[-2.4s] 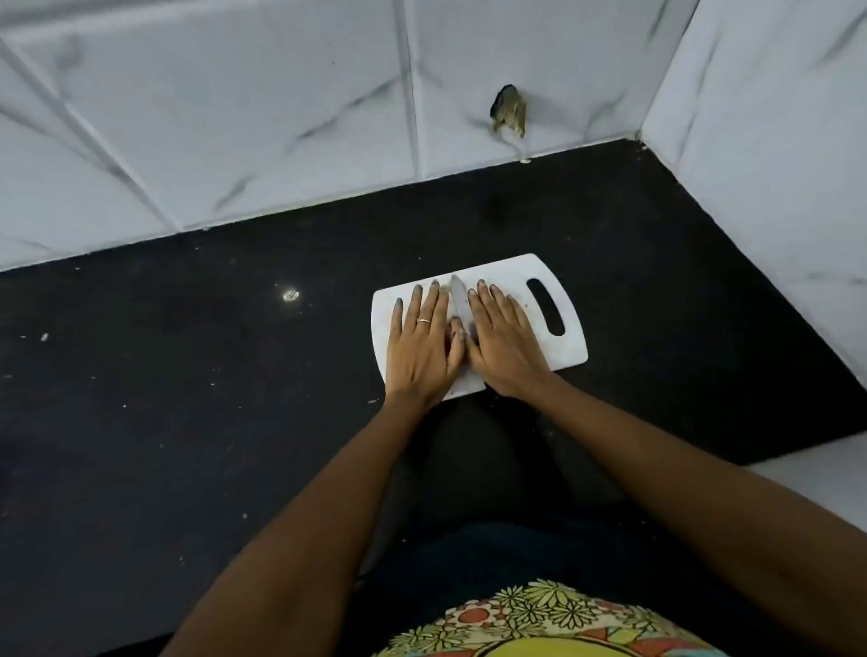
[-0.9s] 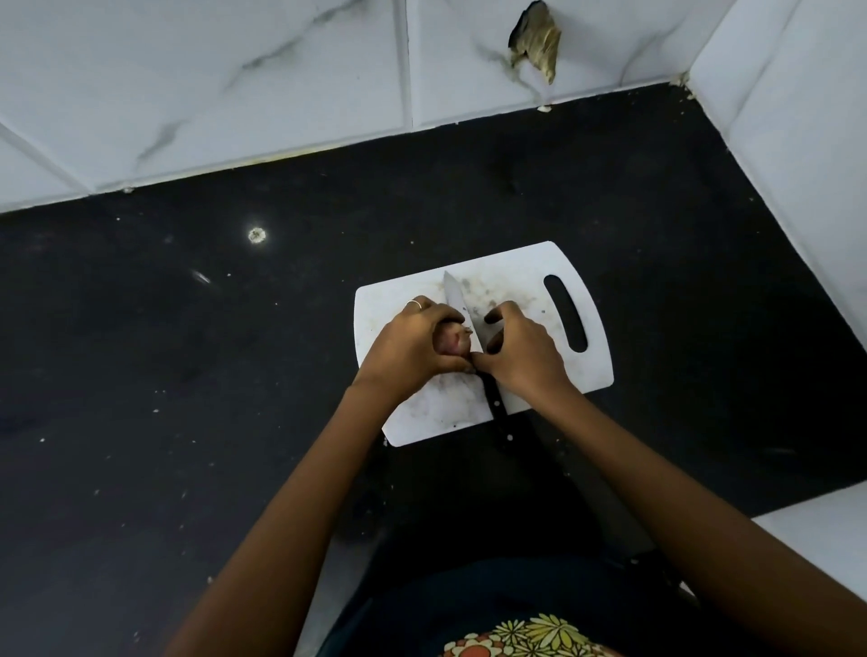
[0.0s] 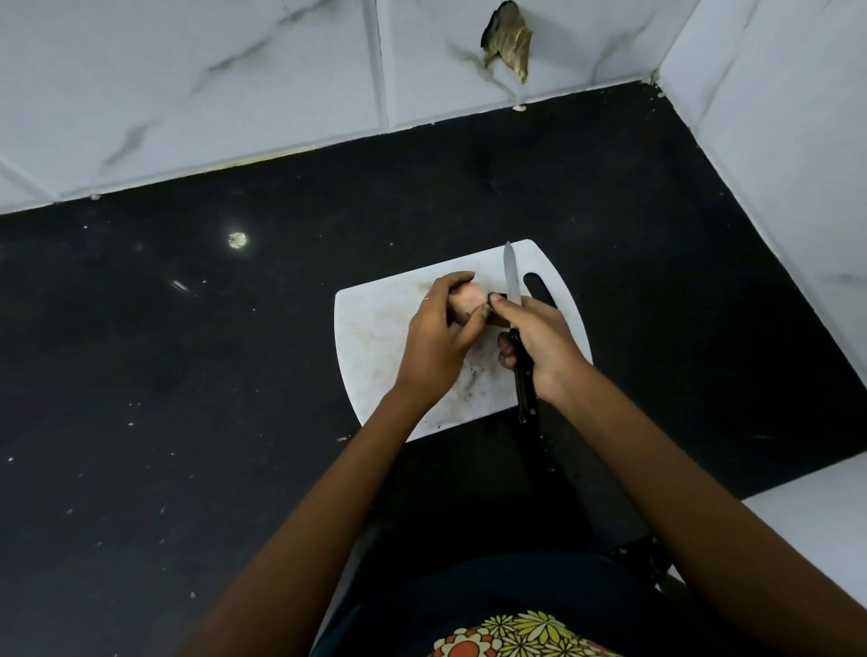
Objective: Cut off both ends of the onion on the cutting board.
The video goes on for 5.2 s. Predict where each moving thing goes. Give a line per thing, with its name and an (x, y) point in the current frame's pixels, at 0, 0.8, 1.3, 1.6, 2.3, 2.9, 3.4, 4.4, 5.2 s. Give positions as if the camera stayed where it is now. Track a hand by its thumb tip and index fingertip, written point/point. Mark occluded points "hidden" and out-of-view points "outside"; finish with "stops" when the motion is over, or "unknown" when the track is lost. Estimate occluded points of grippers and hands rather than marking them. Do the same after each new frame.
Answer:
small red onion: (466, 301) (464, 315) (466, 314) (469, 313) (468, 314) (471, 311) (473, 313) (452, 323) (461, 321)
black-handled knife: (519, 335) (519, 330) (509, 341) (510, 337) (512, 347) (513, 350) (510, 350) (526, 372) (511, 342)
left hand: (483, 310)/(471, 278) (471, 332)/(458, 287) (481, 326)/(470, 299) (484, 323)/(472, 295) (482, 322)/(477, 304) (482, 320)/(478, 298) (482, 318)/(476, 295) (472, 346)/(443, 305) (477, 338)/(454, 300)
right hand: (489, 297)/(488, 305) (511, 309)/(500, 327) (506, 347)/(500, 340) (507, 338)/(501, 326) (498, 344)/(496, 330) (502, 346)/(498, 332) (496, 342)/(496, 328) (508, 366)/(508, 355) (492, 314)/(480, 330)

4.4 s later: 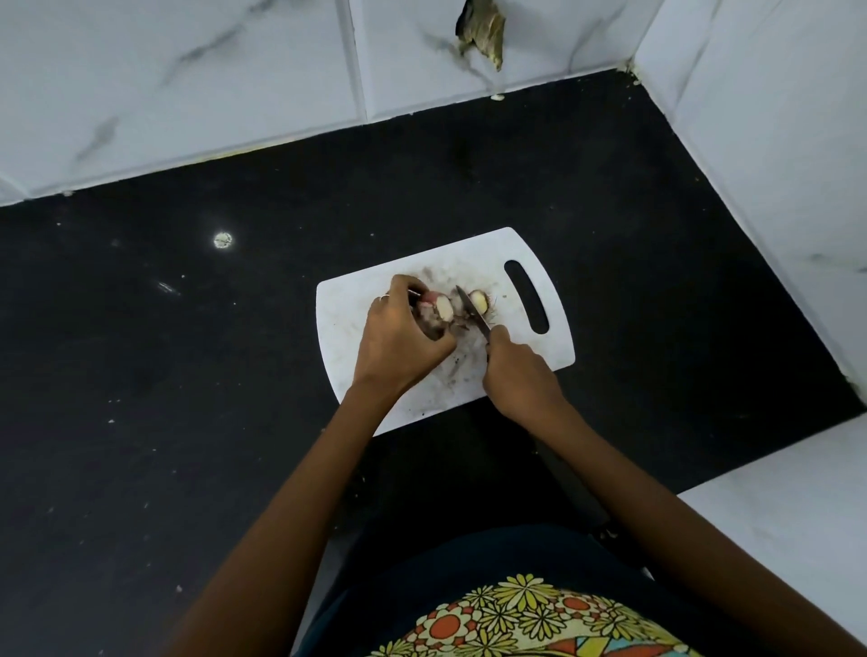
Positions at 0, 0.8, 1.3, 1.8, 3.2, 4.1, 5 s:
small red onion: (433, 310) (443, 309) (437, 298) (426, 299) stops
black-handled knife: (507, 356) (491, 326) (491, 320) (480, 317) (469, 327) (469, 344) (507, 339)
left hand: (454, 333)/(425, 293) (459, 325)/(436, 288) (447, 317)/(423, 270) (437, 315)/(415, 280) (434, 303)/(421, 277) (434, 309)/(418, 279) (435, 310)/(411, 279)
right hand: (491, 353)/(491, 342) (473, 301)/(462, 317) (452, 305)/(458, 301) (471, 292)/(465, 302) (450, 321)/(451, 301) (452, 341)/(458, 297) (490, 326)/(491, 333)

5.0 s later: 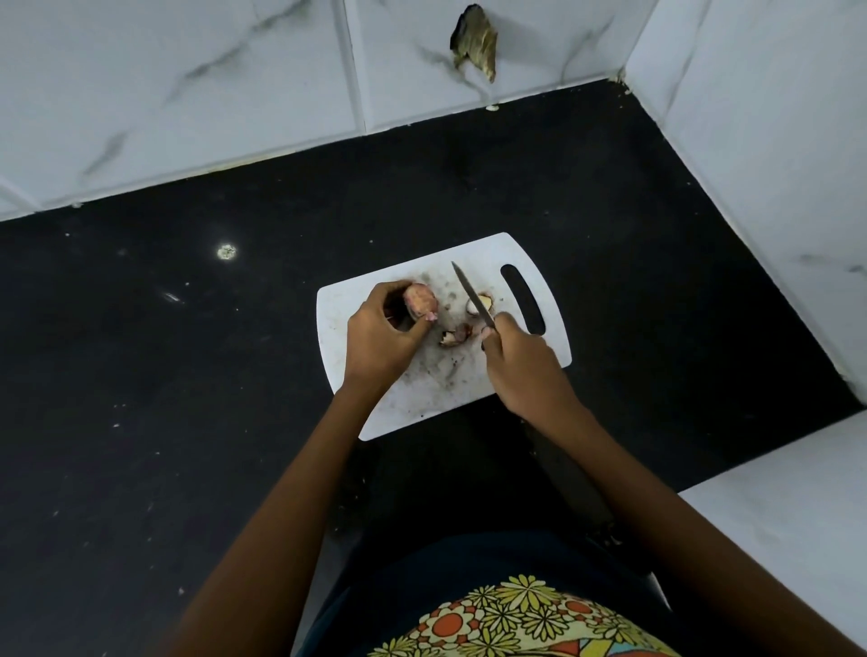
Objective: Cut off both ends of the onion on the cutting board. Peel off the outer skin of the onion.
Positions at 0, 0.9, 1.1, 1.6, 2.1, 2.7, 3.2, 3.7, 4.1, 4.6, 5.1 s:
small red onion: (420, 301) (418, 304) (417, 303) (419, 308) (446, 350) (464, 383) (446, 331) (438, 295) (463, 330) (471, 331) (470, 332)
black-handled knife: (503, 340) (478, 266) (469, 221) stops
white plastic cutting board: (444, 335) (444, 335) (444, 335) (444, 335) (444, 335) (442, 334) (435, 303) (428, 273) (429, 282) stops
left hand: (432, 313)/(409, 284) (431, 322)/(409, 288) (432, 319)/(408, 287) (433, 321)/(412, 290) (462, 366)/(437, 332) (475, 395)/(453, 367) (458, 342)/(434, 316) (450, 306)/(430, 281) (460, 344)/(460, 315) (475, 341)/(470, 311) (478, 341)/(480, 303)
right hand: (486, 328)/(488, 335) (487, 264)/(475, 254) (454, 318)/(452, 286) (462, 373)/(451, 344) (475, 439)/(466, 414) (494, 390)/(487, 368) (473, 355)/(465, 320) (466, 314)/(458, 297) (488, 330)/(485, 316) (492, 336)/(496, 319) (499, 329)/(496, 315)

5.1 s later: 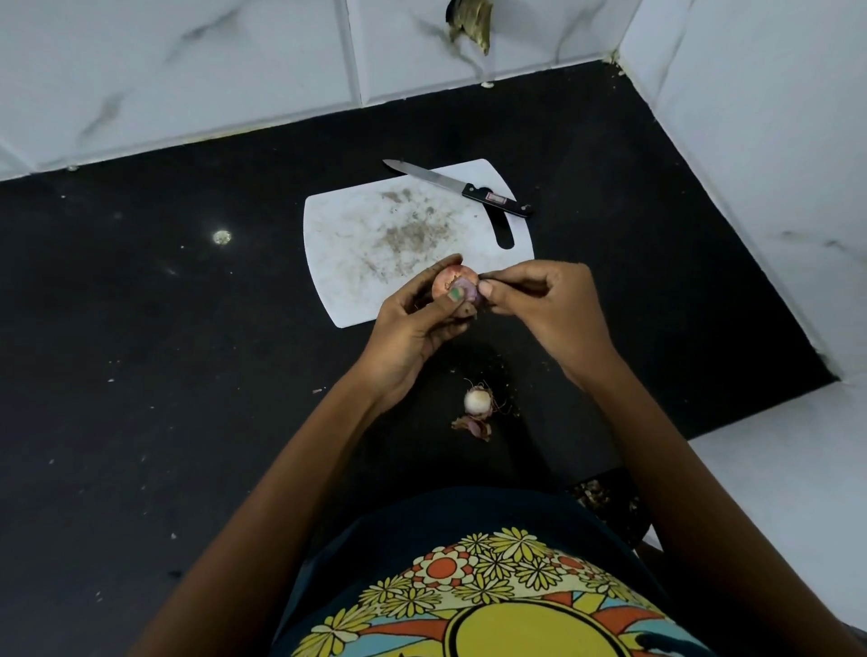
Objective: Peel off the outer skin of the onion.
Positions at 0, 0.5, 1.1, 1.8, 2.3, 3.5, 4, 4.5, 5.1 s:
small red onion: (457, 289) (454, 292) (457, 292) (460, 296) (465, 300) (467, 305) (474, 303) (472, 308) (479, 301)
left hand: (463, 296)/(466, 262) (461, 304)/(463, 265) (466, 302)/(467, 267) (462, 301)/(470, 274) (478, 316)/(473, 287) (479, 326)/(477, 291) (475, 329)/(477, 295) (489, 344)/(485, 291) (486, 327)/(482, 289)
right hand: (484, 286)/(482, 274) (478, 289)/(477, 282) (476, 293)/(487, 291) (485, 284)/(483, 277) (506, 292)/(498, 291) (488, 301)/(490, 296) (515, 298)/(523, 298) (500, 287)/(497, 293) (497, 287)/(484, 282)

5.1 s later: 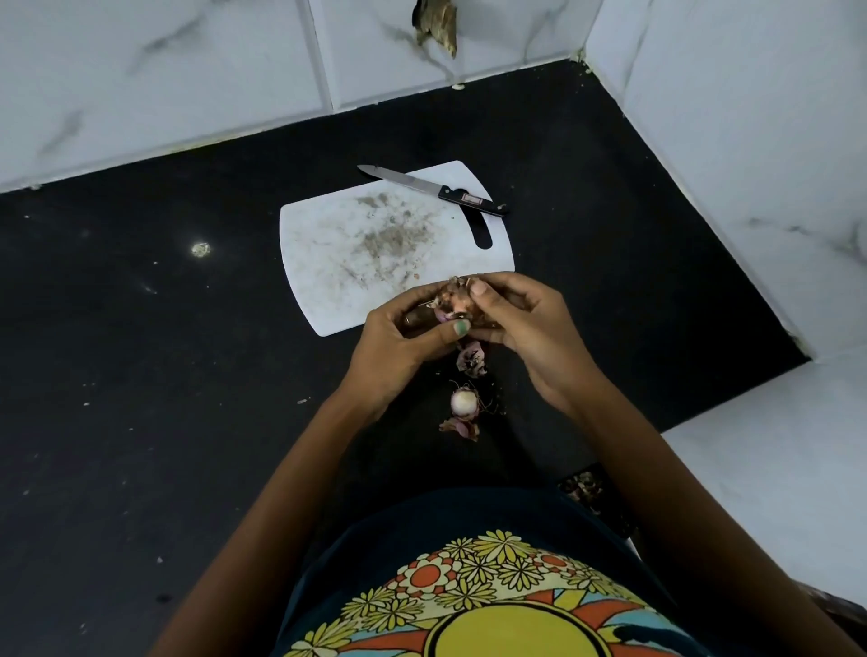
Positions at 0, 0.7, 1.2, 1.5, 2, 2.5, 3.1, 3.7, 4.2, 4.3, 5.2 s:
small red onion: (458, 302) (445, 304) (454, 321) (456, 315) (450, 313) (449, 313) (450, 313) (447, 310) (451, 315) stops
left hand: (466, 328)/(460, 290) (459, 322)/(453, 277) (466, 344)/(468, 292) (460, 341)/(462, 297) (455, 340)/(455, 299) (457, 332)/(457, 291) (446, 326)/(458, 294) (440, 319)/(445, 296) (448, 320)/(457, 302) (447, 322)/(456, 302) (437, 315)/(455, 310)
right hand: (474, 288)/(462, 283) (459, 302)/(468, 291) (473, 318)/(469, 306) (495, 300)/(491, 287) (457, 321)/(461, 300) (475, 297)/(470, 292) (487, 313)/(475, 303) (495, 321)/(491, 308) (460, 317)/(466, 297) (461, 319)/(466, 298) (483, 308)/(473, 300)

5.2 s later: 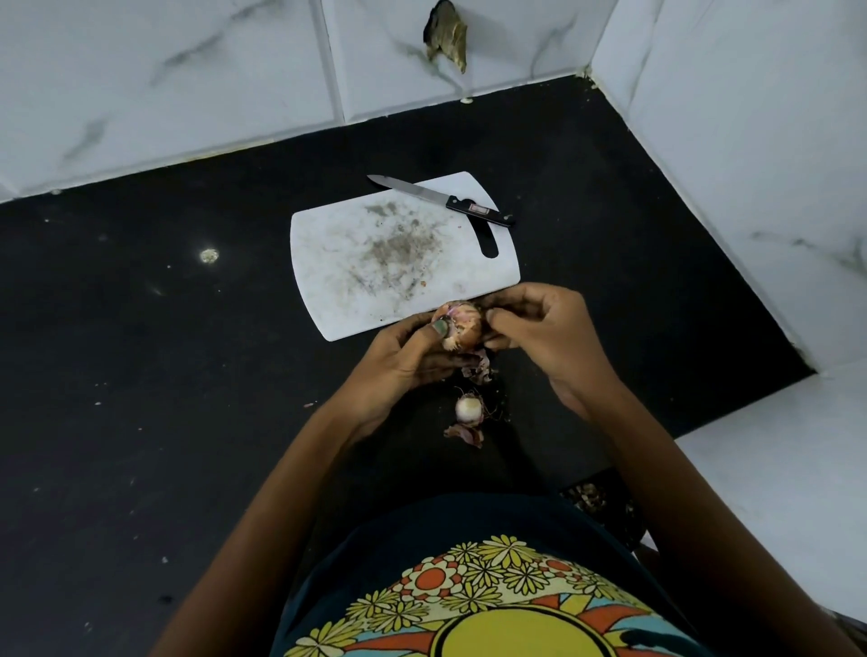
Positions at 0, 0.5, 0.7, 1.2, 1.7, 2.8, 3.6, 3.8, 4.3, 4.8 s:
small red onion: (458, 325) (456, 320) (458, 320) (447, 316) (442, 318) (447, 324) (446, 326) (450, 330) (446, 331) (437, 326)
left hand: (444, 321)/(462, 317) (452, 322)/(465, 322) (445, 321)/(466, 320) (439, 318)/(456, 316) (425, 319)/(448, 327) (456, 340)/(444, 281) (452, 343)/(455, 292) (452, 345)/(459, 300) (439, 338)/(452, 305) (424, 322)/(438, 314)
right hand: (489, 315)/(479, 307) (465, 329)/(470, 301) (481, 323)/(473, 301) (470, 317)/(474, 305) (501, 317)/(500, 315) (461, 330)/(466, 312) (460, 332)/(462, 314) (477, 318)/(472, 313) (472, 327)/(470, 317) (498, 309)/(493, 322)

